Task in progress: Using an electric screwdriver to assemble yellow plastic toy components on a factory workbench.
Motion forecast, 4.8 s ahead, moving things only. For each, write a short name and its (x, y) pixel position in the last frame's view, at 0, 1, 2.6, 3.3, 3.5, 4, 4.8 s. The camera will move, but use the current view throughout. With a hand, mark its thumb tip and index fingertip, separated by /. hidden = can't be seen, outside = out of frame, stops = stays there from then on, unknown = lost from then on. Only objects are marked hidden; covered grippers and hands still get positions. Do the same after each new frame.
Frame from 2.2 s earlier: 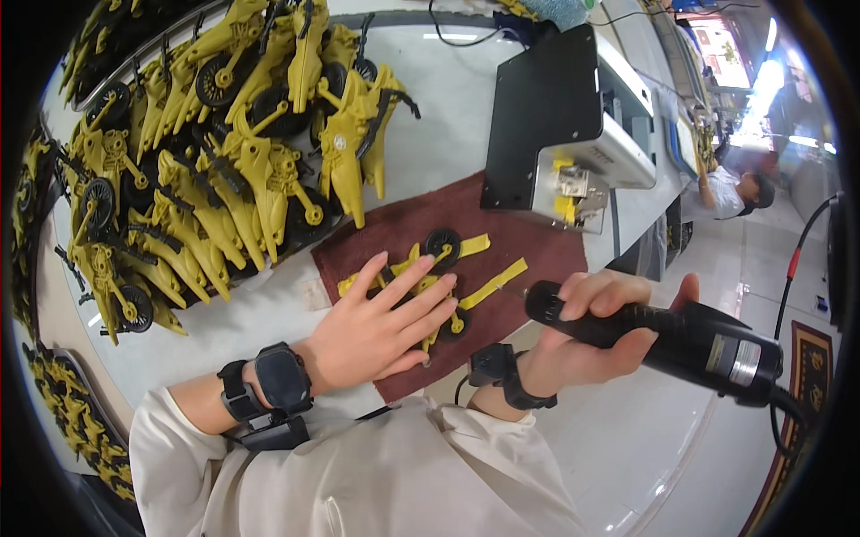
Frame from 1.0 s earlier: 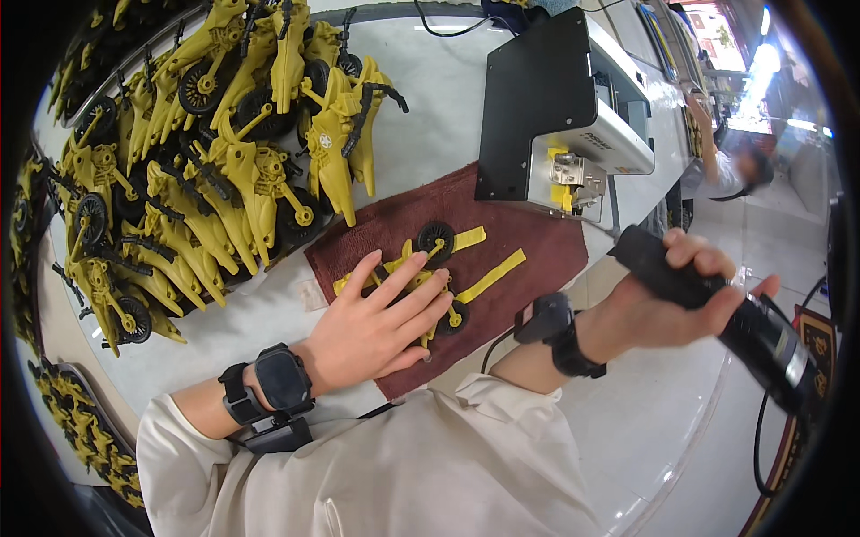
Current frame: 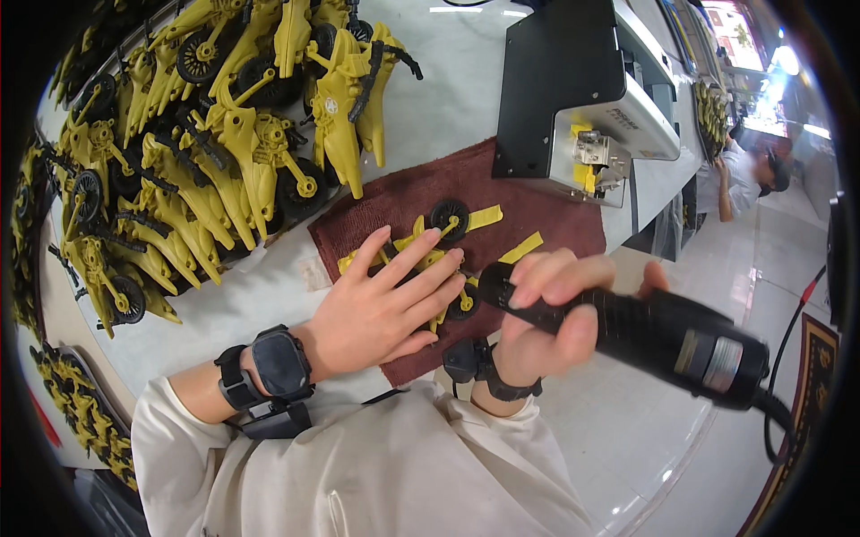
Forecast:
black electric screwdriver: (629, 329) (635, 240) (621, 367) (688, 228) (695, 330) (722, 264) (710, 325)
right hand: (592, 318)/(663, 254) (558, 189)/(641, 152) (567, 345)/(639, 305) (669, 189)/(700, 183) (694, 297)/(728, 277) (714, 219)/(738, 210) (741, 337)/(753, 283)

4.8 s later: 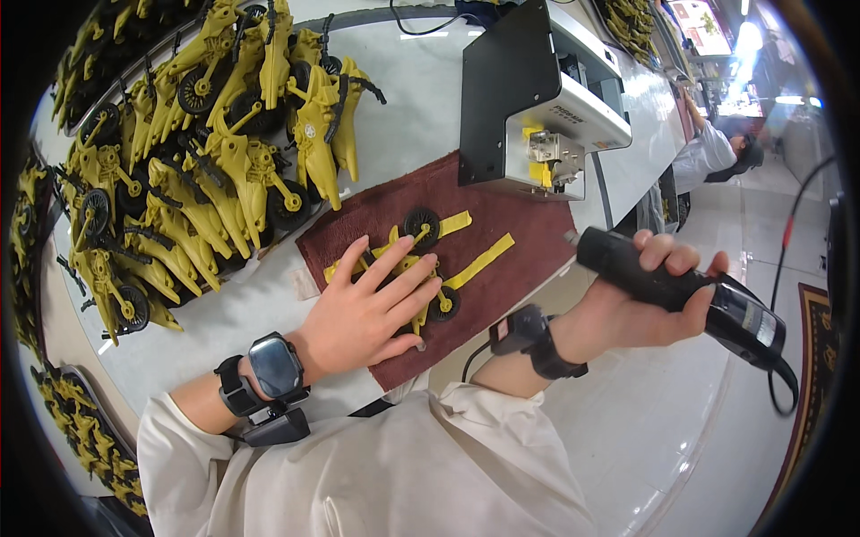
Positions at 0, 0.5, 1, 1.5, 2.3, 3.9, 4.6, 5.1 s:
black electric screwdriver: (683, 291) (699, 196) (593, 394) (577, 377) (561, 379) (583, 266) (601, 287) (604, 284)
metal tray of toy motorcycles: (89, 432) (89, 432) (89, 432) (89, 432) (89, 432) (89, 432) (107, 451) (123, 446)
right hand: (715, 296)/(721, 245) (698, 166)/(697, 145) (551, 439)/(634, 332) (516, 407)/(599, 310) (500, 411)/(582, 315) (620, 244)/(598, 240) (614, 270)/(624, 240) (621, 269)/(589, 261)

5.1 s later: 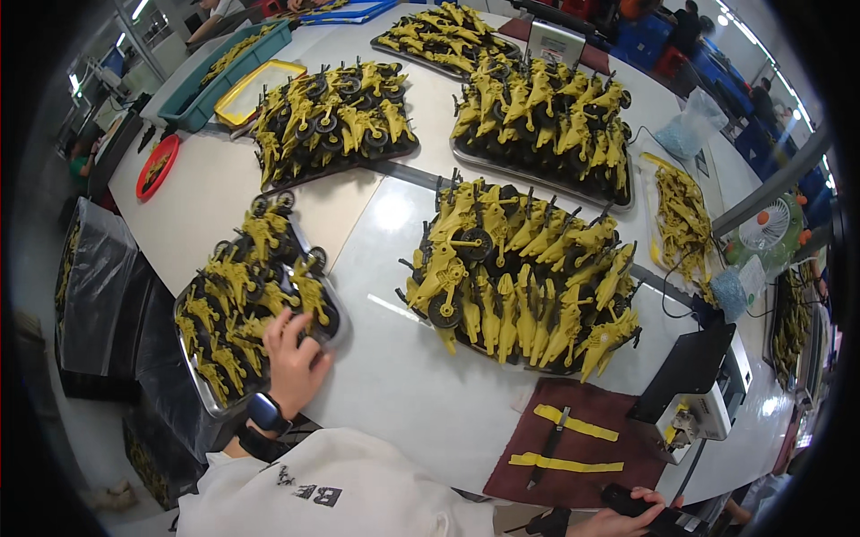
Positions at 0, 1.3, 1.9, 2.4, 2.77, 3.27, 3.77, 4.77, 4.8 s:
black electric screwdriver: (652, 511) (651, 516) (646, 521) (639, 532) (637, 533) (638, 533) outside (662, 515) (662, 514)
yellow toy motorcycle: (441, 264) (441, 264) (441, 264) (441, 264) (441, 264) (445, 262) (578, 437) (562, 443) (562, 443)
metal tray of toy motorcycles: (255, 306) (317, 219) (323, 225) (342, 247) stops
left hand: (325, 354)/(314, 353) (401, 248)/(392, 241) (389, 246)/(386, 227) (419, 320)/(469, 249) (457, 344)/(500, 294) (412, 293)/(441, 270) (520, 474)/(578, 463) (529, 487)/(581, 428) (528, 488)/(579, 428)
right hand: (667, 506)/(654, 495) (660, 504)/(678, 493) (656, 511)/(675, 500) (643, 523)/(665, 513) (643, 525)/(661, 517) (647, 528)/(664, 516) outside/(680, 531) (655, 501)/(711, 486) (653, 499)/(709, 485)

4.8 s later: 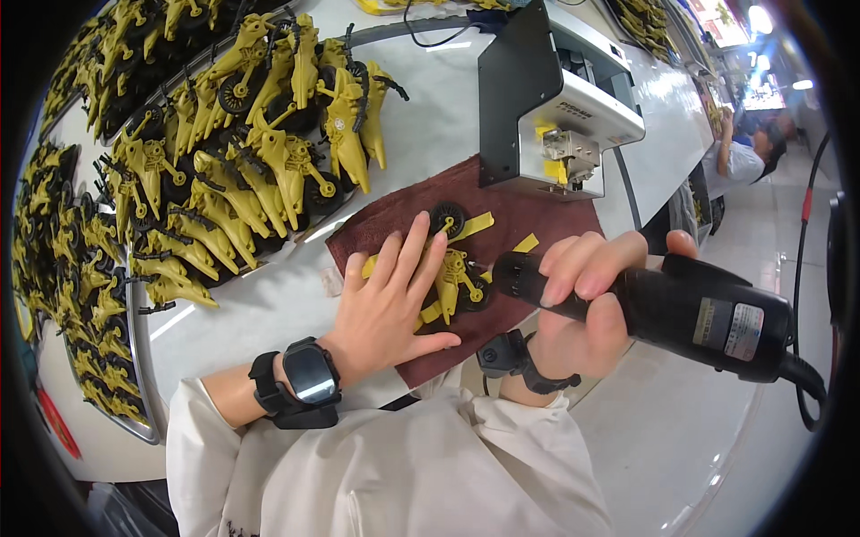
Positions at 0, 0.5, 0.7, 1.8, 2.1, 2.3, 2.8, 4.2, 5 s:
black electric screwdriver: (648, 306) (627, 309) (621, 304) (650, 277) (696, 177) (685, 274) (579, 290) (611, 337) (602, 331)
left hand: (454, 340)/(438, 239) (441, 336)/(462, 285) (439, 332)/(461, 285) (441, 336)/(458, 284) (440, 333)/(459, 279) (440, 335)/(462, 281) (440, 335)/(458, 283) (432, 313)/(431, 302) (448, 349)/(467, 286)
right hand: (612, 303)/(691, 212) (621, 336)/(663, 221) (612, 342)/(651, 226) (658, 289)/(680, 218) (685, 132)/(710, 122) (702, 263)/(718, 205) (558, 315)/(604, 195) (652, 382)/(670, 279) (608, 382)/(666, 259)

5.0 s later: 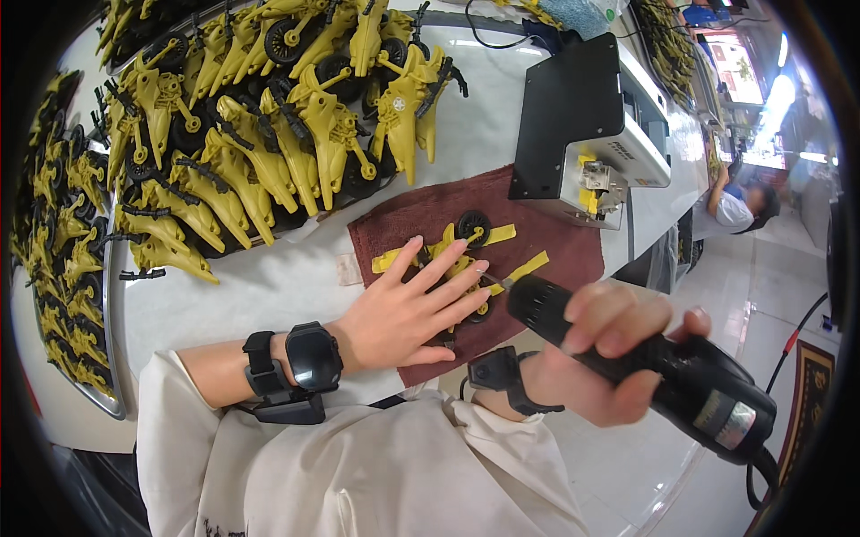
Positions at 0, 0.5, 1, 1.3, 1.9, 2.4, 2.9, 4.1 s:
black electric screwdriver: (645, 362) (617, 321) (597, 334) (746, 285) (668, 308) (643, 242) (637, 239) (636, 380)
right hand: (647, 406)/(701, 311) (587, 321)/(637, 240) (495, 357)/(577, 255) (768, 267)/(777, 246) (668, 311)/(687, 238) (615, 220)/(637, 168) (573, 247)/(623, 175) (640, 420)/(671, 333)

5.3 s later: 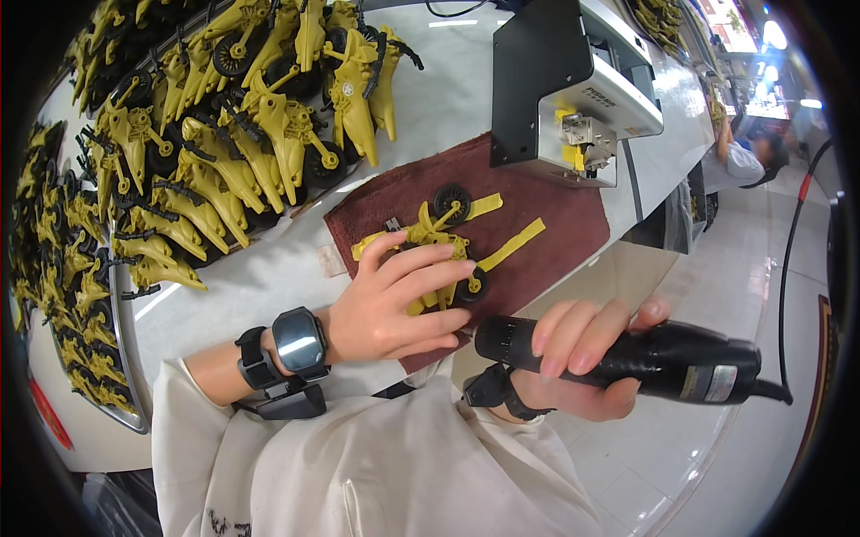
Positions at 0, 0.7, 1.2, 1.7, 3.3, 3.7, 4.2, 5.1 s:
black electric screwdriver: (621, 356) (622, 333) (741, 267) (648, 352) (651, 323) (667, 346) (671, 340) (660, 344)
yellow toy motorcycle: (429, 251) (428, 249) (430, 250) (429, 249) (44, 342) hidden hidden hidden
yellow toy motorcycle: (130, 132) (130, 132) (130, 132) (130, 132) (130, 132) (113, 132) (85, 135) (439, 255)
left hand: (448, 336)/(451, 312) (439, 321)/(469, 270) (442, 324)/(467, 277) (439, 319)/(466, 269) (74, 342)/(34, 328) (120, 210)/(85, 94) unknown
right hand: (635, 403)/(658, 299) (588, 364)/(621, 281) (780, 300)/(781, 208) (667, 390)/(684, 266) (705, 339)/(703, 302) (697, 353)/(698, 306) (702, 351)/(697, 305) (663, 393)/(696, 275)

